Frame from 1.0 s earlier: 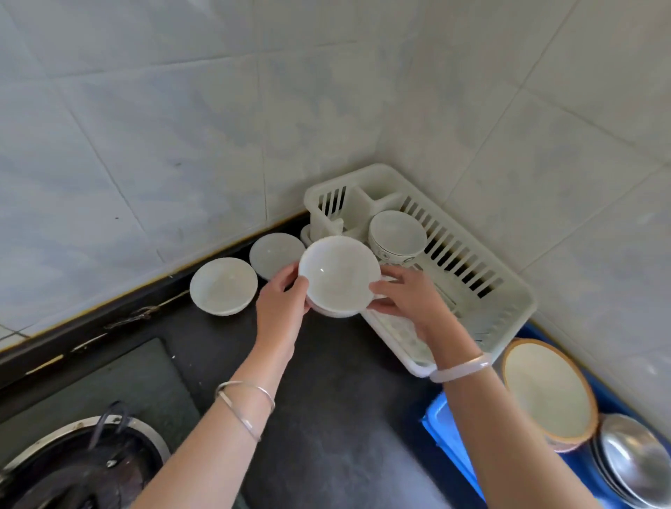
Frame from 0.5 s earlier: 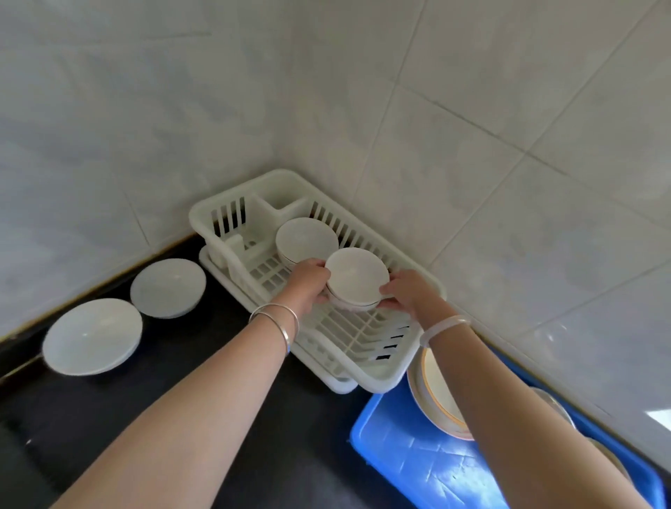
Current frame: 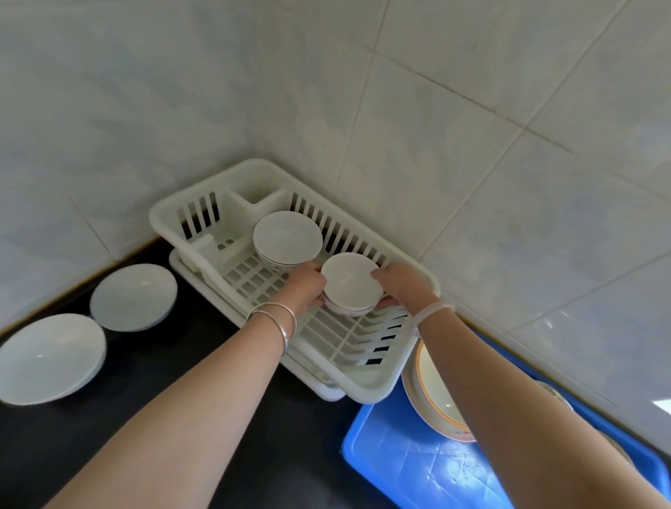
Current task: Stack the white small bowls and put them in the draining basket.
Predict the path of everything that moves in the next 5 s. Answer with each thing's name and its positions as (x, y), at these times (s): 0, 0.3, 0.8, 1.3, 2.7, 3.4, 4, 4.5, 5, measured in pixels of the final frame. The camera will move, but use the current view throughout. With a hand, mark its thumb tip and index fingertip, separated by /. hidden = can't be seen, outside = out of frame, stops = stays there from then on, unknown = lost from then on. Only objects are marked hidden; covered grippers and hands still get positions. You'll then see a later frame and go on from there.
small greyish-white bowl: (134, 297) (134, 297) (134, 297) (134, 297) (42, 353) (77, 323) (273, 275) (290, 291) (292, 293)
small white bowl: (49, 358) (49, 358) (49, 358) (49, 358) (63, 363) (97, 329) (282, 280) (294, 296) (294, 298)
left hand: (320, 284)/(328, 273) (322, 287)/(332, 274) (298, 268)/(303, 258) (83, 367)/(73, 344) outside (15, 337)/(18, 323) (237, 268)/(245, 259) (258, 274)/(260, 275) (262, 278)/(264, 275)
right hand: (372, 274)/(375, 277) (375, 274)/(373, 283) (353, 259)/(346, 250) (182, 326)/(183, 322) (86, 344)/(100, 328) (119, 324)/(131, 303) (304, 290)/(299, 292) (312, 311)/(310, 315) (310, 311)/(311, 319)

